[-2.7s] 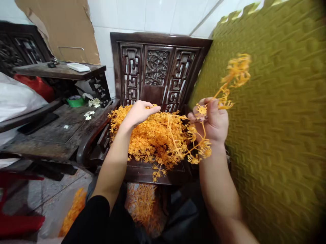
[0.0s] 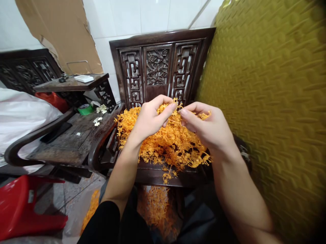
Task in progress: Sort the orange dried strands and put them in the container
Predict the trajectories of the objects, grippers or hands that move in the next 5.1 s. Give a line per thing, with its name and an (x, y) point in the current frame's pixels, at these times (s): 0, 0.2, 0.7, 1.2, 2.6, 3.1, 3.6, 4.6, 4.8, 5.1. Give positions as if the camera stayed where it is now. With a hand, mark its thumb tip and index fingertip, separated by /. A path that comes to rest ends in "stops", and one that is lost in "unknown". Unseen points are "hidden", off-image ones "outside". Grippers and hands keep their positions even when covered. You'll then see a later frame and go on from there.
orange branched strand: (187, 122) (186, 116) (186, 119) (187, 121) (182, 120) (175, 107) (184, 105) (182, 111) (185, 111) (201, 120)
handful of orange florets: (162, 110) (162, 110) (166, 112) (164, 109) (145, 109) (164, 112) (167, 118) (173, 118) (177, 118) (155, 110)
left hand: (176, 104)/(174, 108) (177, 106)/(176, 100) (182, 113)/(180, 112) (187, 108)/(175, 110) (147, 80)/(154, 105) (184, 115)/(172, 108) (181, 123)/(175, 119) (181, 120)/(180, 118) (183, 123)/(182, 122) (166, 119)/(165, 114)
right hand: (179, 112)/(181, 116) (175, 110)/(179, 117) (172, 115)/(178, 114) (173, 118)/(183, 118) (200, 94)/(172, 104) (207, 93)/(170, 97) (179, 111)/(183, 97) (181, 111)/(186, 103) (186, 108)/(188, 104) (206, 104)/(213, 97)

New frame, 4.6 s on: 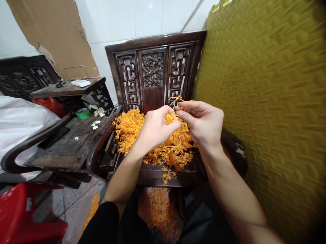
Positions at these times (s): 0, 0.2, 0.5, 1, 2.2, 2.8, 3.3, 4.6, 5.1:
orange branched strand: (176, 112) (179, 112) (196, 120) (186, 116) (203, 102) (186, 120) (181, 118) (181, 106) (177, 110)
handful of orange florets: (169, 119) (171, 119) (149, 112) (168, 124) (138, 112) (140, 112) (148, 129) (130, 106) (156, 120)
left hand: (176, 121)/(175, 119) (178, 124)/(177, 123) (160, 120)/(159, 115) (181, 126)/(178, 124) (151, 111)/(151, 113) (152, 110)/(155, 112) (169, 137)/(173, 134) (141, 103)/(142, 100) (173, 121)/(168, 126)
right hand: (176, 112)/(180, 104) (180, 109)/(182, 105) (200, 104)/(206, 97) (182, 109)/(186, 99) (199, 104)/(191, 94) (179, 118)/(174, 104) (182, 108)/(182, 106) (187, 107)/(191, 96) (185, 105)/(184, 103)

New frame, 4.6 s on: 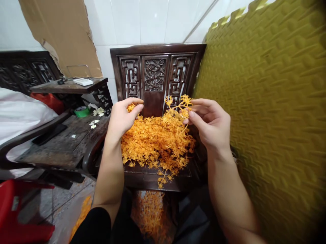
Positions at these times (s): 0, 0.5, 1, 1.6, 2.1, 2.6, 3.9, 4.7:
orange branched strand: (181, 112) (177, 115) (161, 143) (177, 131) (187, 148) (212, 150) (188, 147) (184, 140)
handful of orange florets: (131, 108) (156, 123) (155, 126) (166, 139) (156, 118) (119, 100) (161, 118) (159, 119)
left hand: (142, 106)/(143, 103) (172, 125)/(167, 130) (165, 130)/(164, 132) (182, 141)/(173, 151) (171, 118)/(171, 111) (134, 90)/(137, 98) (183, 121)/(174, 119) (180, 125)/(173, 120)
right hand: (186, 113)/(191, 103) (184, 111)/(183, 108) (170, 128)/(162, 127) (180, 115)/(179, 122) (175, 119)/(178, 115) (208, 121)/(214, 120) (179, 121)/(181, 114) (186, 112)/(183, 104)

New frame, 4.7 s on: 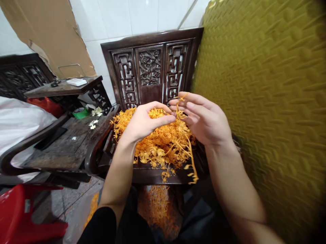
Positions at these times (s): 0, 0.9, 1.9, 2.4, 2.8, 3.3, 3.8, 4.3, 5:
orange branched strand: (183, 134) (187, 122) (174, 116) (165, 118) (179, 119) (197, 105) (199, 107) (209, 104) (159, 121)
handful of orange florets: (156, 114) (148, 125) (159, 120) (154, 120) (130, 116) (131, 111) (164, 127) (141, 114) (141, 112)
left hand: (178, 119)/(171, 113) (160, 128)/(161, 129) (171, 117)/(173, 118) (161, 118)/(162, 120) (148, 118)/(148, 122) (142, 114)/(147, 109) (181, 131)/(171, 135) (160, 115)/(157, 118) (157, 106)/(155, 110)
right hand: (184, 104)/(180, 95) (192, 102)/(203, 96) (174, 118)/(172, 120) (170, 115)/(163, 119) (183, 105)/(184, 107) (194, 96)/(192, 101) (188, 97)/(188, 101) (205, 92)/(195, 97) (155, 126)/(159, 117)

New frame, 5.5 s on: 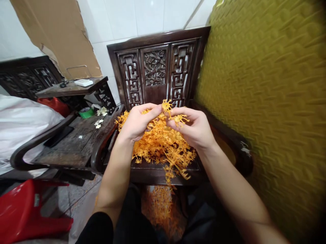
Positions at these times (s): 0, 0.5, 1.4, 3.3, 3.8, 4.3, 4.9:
orange branched strand: (169, 125) (169, 122) (172, 118) hidden hidden (178, 109) (163, 106)
handful of orange florets: (146, 112) (158, 119) (168, 119) (96, 221) hidden hidden hidden
left hand: (167, 106)/(164, 113) (168, 100)/(166, 114) (174, 118)/(172, 113) unknown
right hand: (168, 123)/(168, 115) (175, 119)/(166, 117) (176, 118)/(168, 117) unknown

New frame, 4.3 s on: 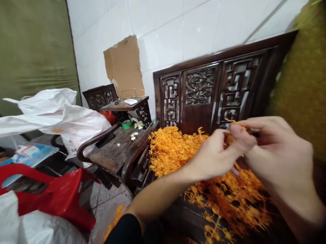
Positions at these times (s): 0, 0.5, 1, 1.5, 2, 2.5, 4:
orange branched strand: (234, 139) (210, 132) (209, 137) (214, 131) (214, 152) outside hidden
right hand: (231, 124)/(232, 124) (208, 135)/(209, 131) (213, 137)/(209, 137) (209, 135)/(208, 127) (215, 140)/(216, 140) outside (192, 165)/(189, 160)

